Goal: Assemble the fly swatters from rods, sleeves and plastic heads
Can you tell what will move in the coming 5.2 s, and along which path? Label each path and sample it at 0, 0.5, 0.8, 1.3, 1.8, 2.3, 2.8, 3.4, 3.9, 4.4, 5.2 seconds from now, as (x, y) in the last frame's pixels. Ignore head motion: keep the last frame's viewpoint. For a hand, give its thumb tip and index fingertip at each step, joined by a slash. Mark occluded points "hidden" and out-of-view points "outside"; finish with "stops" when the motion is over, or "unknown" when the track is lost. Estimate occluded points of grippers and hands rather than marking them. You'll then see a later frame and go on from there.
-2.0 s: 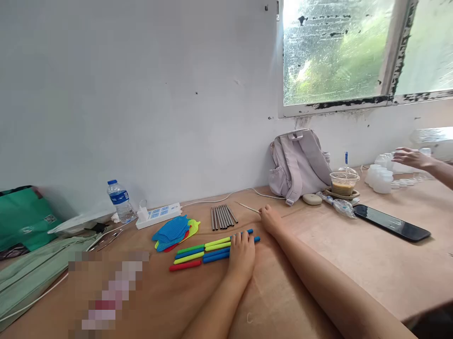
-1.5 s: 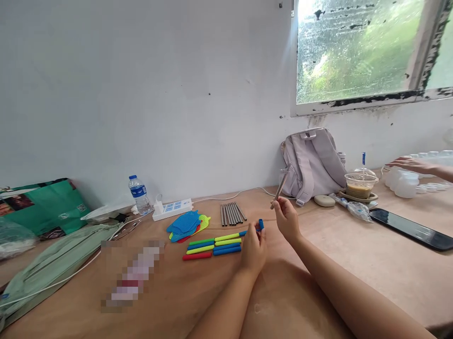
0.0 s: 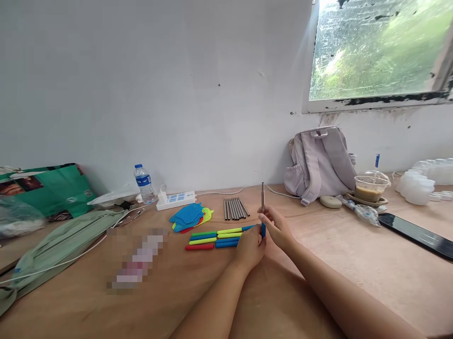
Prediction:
metal rod: (263, 200) (266, 204) (267, 204) (262, 206) (256, 215) (280, 206) (253, 213) (250, 221) (251, 223) (253, 226) (254, 235)
blue handle sleeve: (263, 233) (264, 232) (264, 235) (263, 234) (262, 239) (277, 235) (282, 235) (289, 235) (290, 232) (294, 228) (292, 227)
blue swatter head: (188, 215) (188, 211) (188, 213) (187, 215) (189, 215) (189, 215) (180, 211) (216, 221) (218, 223) (219, 225) (219, 241)
left hand: (264, 238)/(267, 235) (195, 222)/(199, 211) (187, 226)/(190, 213) (186, 229)/(194, 216) (186, 232)/(193, 220) (188, 222)/(194, 218) (168, 215)/(172, 213) (215, 221)/(207, 220) (218, 223)/(210, 221) (215, 221)/(204, 211) (226, 237)/(224, 230)
right hand: (261, 215)/(259, 218) (264, 213)/(262, 221) (266, 214)/(262, 223) (262, 217)/(262, 227) (257, 227)/(252, 217) (279, 205)/(277, 214) (256, 215)/(259, 225) (254, 226)/(247, 219) (255, 226)/(246, 220) (256, 228)/(248, 223) (254, 238)/(246, 234)

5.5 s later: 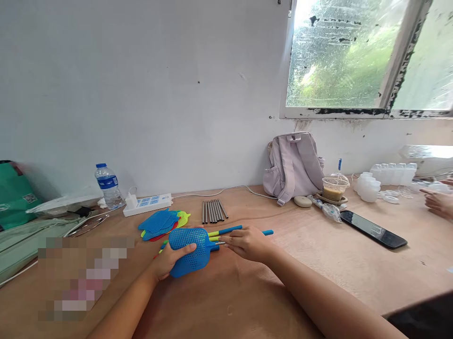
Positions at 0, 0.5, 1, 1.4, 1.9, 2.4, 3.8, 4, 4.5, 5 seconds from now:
metal rod: (226, 243) (224, 243) (226, 238) (259, 210) (284, 216) (283, 209) (287, 200) (280, 197) (285, 216) (285, 218)
blue handle sleeve: (266, 233) (263, 235) (264, 229) (292, 219) (316, 236) (311, 231) (284, 226) (295, 229) (317, 234) (306, 233)
blue swatter head: (190, 251) (189, 249) (189, 247) (231, 202) (265, 204) (263, 197) (293, 167) (267, 172) (266, 205) (265, 206)
right hand: (227, 245)/(220, 240) (227, 245)/(220, 242) (232, 241)/(220, 237) (262, 213)/(257, 210) (286, 216)/(283, 214) (280, 209)/(276, 207) (287, 195)/(284, 198) (280, 199)/(276, 198) (289, 217)/(285, 211) (238, 230)/(233, 228)

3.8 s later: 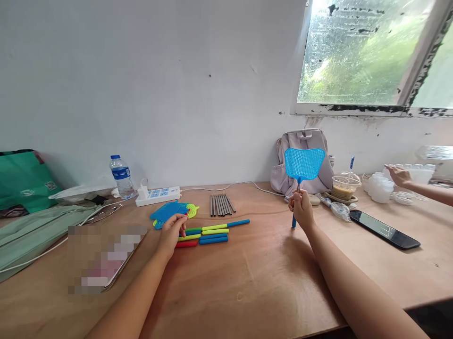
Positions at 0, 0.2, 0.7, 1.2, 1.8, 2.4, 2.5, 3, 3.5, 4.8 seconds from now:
metal rod: (297, 196) (289, 194) (292, 213) stops
blue handle sleeve: (294, 221) (304, 225) (325, 231) (315, 229) stops
blue swatter head: (304, 164) (277, 169) (273, 201) stops
metal rod: (231, 203) (231, 203) (231, 203) (231, 203) (231, 203) (231, 203) (231, 203) (234, 205) (253, 194) (231, 209)
blue handle sleeve: (239, 223) (239, 223) (239, 223) (237, 224) (257, 204) (220, 225) (213, 222) (208, 217) (224, 240) (227, 245)
left hand: (188, 217)/(187, 220) (187, 217)/(186, 221) (190, 219)/(190, 224) (184, 220)/(187, 219) (171, 221)/(178, 214) (222, 225)/(215, 225) (214, 221)/(206, 226) (213, 224)/(207, 213) (230, 249)/(230, 237) (231, 255)/(229, 252)
right hand: (297, 192)/(293, 195) (288, 195)/(284, 195) (296, 214)/(292, 208) (245, 224)/(240, 222) (257, 210)/(257, 206) (236, 220)/(233, 219) (239, 213)/(235, 213) (237, 209)/(239, 205) (251, 203)/(251, 204) (230, 222)/(227, 228)

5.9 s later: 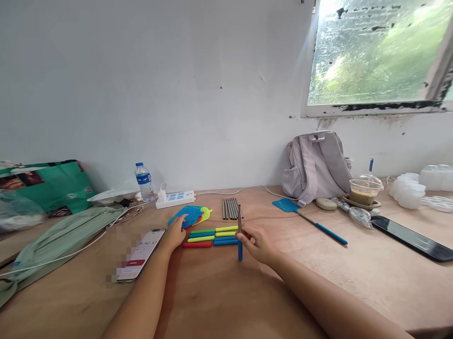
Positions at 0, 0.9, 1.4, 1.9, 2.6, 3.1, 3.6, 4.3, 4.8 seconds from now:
metal rod: (240, 222) (256, 221) (255, 217) (252, 221) (250, 222) (245, 223) (245, 223) (246, 227) (249, 232)
blue handle sleeve: (240, 250) (253, 246) (254, 245) (251, 246) (283, 234) (283, 232) (283, 233) (285, 232) (286, 228)
blue swatter head: (187, 216) (190, 218) (190, 218) (188, 215) (210, 219) (214, 222) (214, 222) (213, 224) (213, 235)
left hand: (181, 230)/(188, 215) (187, 225)/(192, 217) (192, 230)/(193, 220) (178, 217)/(179, 208) (206, 216)/(202, 212) (210, 216)/(205, 213) (210, 217)/(204, 213) (213, 221)/(207, 216) (221, 234)/(218, 225)
right hand: (238, 234)/(244, 243) (253, 225)/(250, 235) (253, 222)/(253, 232) (250, 227)/(249, 236) (249, 225)/(241, 218) (247, 227)/(239, 221) (248, 227)/(240, 221) (248, 230)/(240, 226) (249, 235)/(242, 232)

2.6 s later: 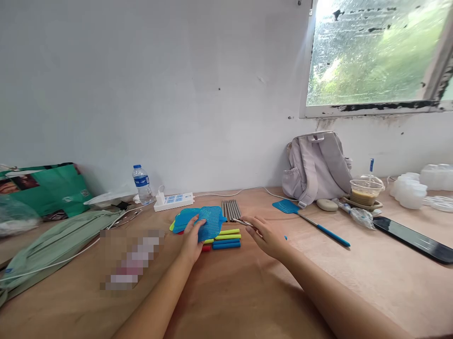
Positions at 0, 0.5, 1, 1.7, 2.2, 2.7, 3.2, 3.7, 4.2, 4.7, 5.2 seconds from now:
metal rod: (250, 225) (245, 226) (245, 226) (247, 230) (250, 236) (250, 236) (250, 235) (305, 217) stops
blue handle sleeve: (284, 237) (284, 235) (285, 236) (286, 235) (288, 231) (287, 236) (287, 232) (331, 235) stops
blue swatter head: (210, 222) (213, 225) (213, 224) (212, 227) (213, 238) (215, 237) (215, 235) (285, 202) stops
left hand: (205, 219)/(201, 215) (209, 219)/(204, 215) (209, 219)/(203, 216) (212, 224)/(206, 219) (221, 238)/(217, 228) (220, 238)/(216, 227) (217, 231)/(210, 225) (221, 241)/(226, 242) (222, 248)/(234, 237) (224, 249)/(230, 246) (230, 254)/(235, 249)
right hand: (249, 228)/(241, 220) (247, 230)/(239, 224) (248, 230)/(240, 223) (248, 233)/(240, 228) (249, 238)/(242, 235) (247, 240)/(241, 236) (254, 239)/(241, 233) (308, 212)/(304, 213) (289, 224)/(283, 218) (242, 214)/(241, 216) (249, 213)/(249, 215)

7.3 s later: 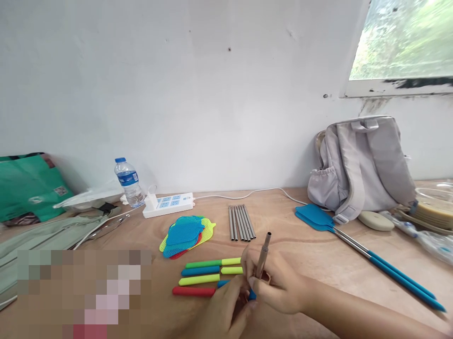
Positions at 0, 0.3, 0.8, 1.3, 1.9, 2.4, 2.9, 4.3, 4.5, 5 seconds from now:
metal rod: (263, 256) (257, 259) (266, 263) (296, 231) (284, 268) (282, 276) (287, 278) (354, 248) (361, 245) (361, 245)
blue handle sleeve: (253, 295) (252, 298) (260, 307) (304, 291) (382, 265) (384, 268) (388, 275) (427, 286) stops
blue swatter head: (184, 233) (184, 233) (187, 228) (195, 225) (245, 280) (223, 270) (226, 267) (320, 220) stops
left hand: (252, 302)/(258, 289) (229, 277)/(231, 270) (198, 237)/(202, 226) (188, 211)/(198, 204) (263, 276)/(257, 283) (257, 278)/(253, 279) (255, 279)/(258, 281) (227, 299)/(237, 289) (160, 274)/(157, 255) (131, 293)/(135, 267)
right hand: (250, 281)/(257, 283) (254, 263)/(256, 277) (263, 273)/(255, 285) (296, 236)/(281, 235) (298, 276)/(277, 267) (295, 276)/(282, 283) (288, 283)/(297, 291) (316, 254)/(312, 251) (304, 288)/(296, 288) (305, 294)/(298, 294)

